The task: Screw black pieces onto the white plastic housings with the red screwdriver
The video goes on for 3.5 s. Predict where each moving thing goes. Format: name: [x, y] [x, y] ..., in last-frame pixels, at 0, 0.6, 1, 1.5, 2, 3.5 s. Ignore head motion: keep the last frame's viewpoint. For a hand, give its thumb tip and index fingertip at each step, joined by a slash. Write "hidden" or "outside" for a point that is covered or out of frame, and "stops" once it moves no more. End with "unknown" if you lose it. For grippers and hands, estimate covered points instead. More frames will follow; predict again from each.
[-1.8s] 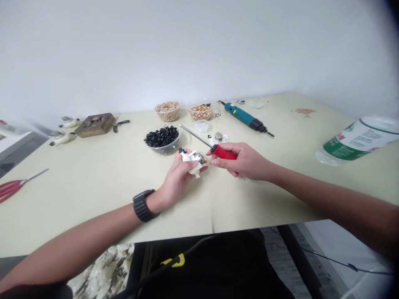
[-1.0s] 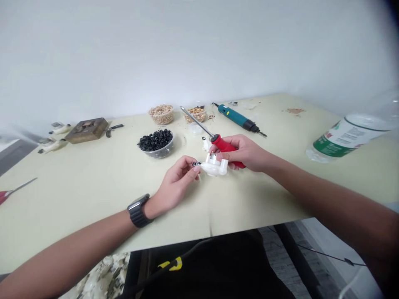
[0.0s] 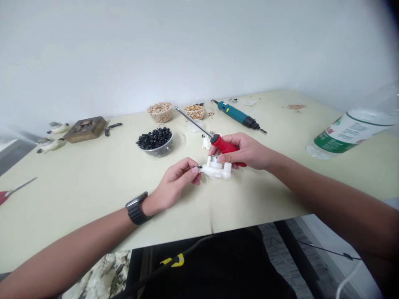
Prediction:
red-handled screwdriver: [213, 139] [213, 139] [212, 141] [210, 144] [203, 151] [218, 137]
white plastic housing: [216, 169] [215, 170] [214, 171] [210, 170] [202, 174] [183, 167]
left hand: [200, 167]/[199, 175] [203, 172]/[199, 177] [202, 172]/[198, 178] [200, 169]/[198, 169] [206, 179]/[200, 158] [188, 171]/[174, 164]
right hand: [214, 161]/[211, 156] [214, 162]/[210, 157] [213, 164]/[210, 158] [210, 165]/[208, 157] [201, 171]/[200, 162] [208, 151]/[213, 150]

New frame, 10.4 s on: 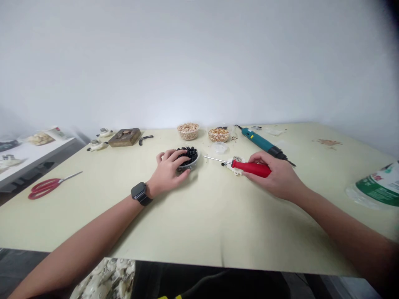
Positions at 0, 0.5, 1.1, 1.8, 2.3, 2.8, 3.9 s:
red-handled screwdriver: [233, 164] [233, 164] [231, 165] [236, 160] [236, 160] [236, 160] [258, 167]
small black piece: hidden hidden hidden hidden hidden [177, 153] [215, 167]
left hand: [189, 169]/[191, 160] [180, 167]/[187, 164] [185, 160]/[185, 161] [191, 156]/[197, 154] [188, 157]/[191, 155] [190, 152]/[188, 152] [220, 168]/[218, 170]
right hand: [246, 172]/[250, 164] [246, 172]/[251, 165] [244, 173]/[248, 165] [249, 169]/[253, 161] [249, 169]/[253, 161] [249, 170]/[253, 160] [266, 176]/[269, 175]

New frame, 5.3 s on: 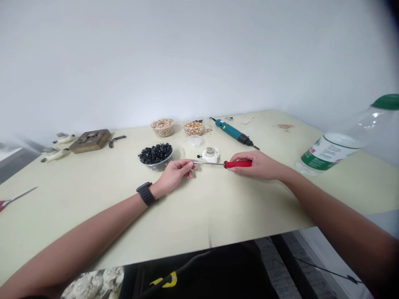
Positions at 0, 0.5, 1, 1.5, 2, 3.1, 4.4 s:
left hand: [196, 163]/[197, 166] [194, 165]/[194, 167] [192, 165]/[195, 165] [192, 166]/[193, 167] [190, 166]/[191, 173] stops
right hand: [231, 171]/[231, 168] [229, 173]/[233, 176] [227, 171]/[235, 177] [228, 172]/[234, 179] [227, 173]/[227, 170] [228, 171]/[227, 165] [230, 170]/[228, 166]

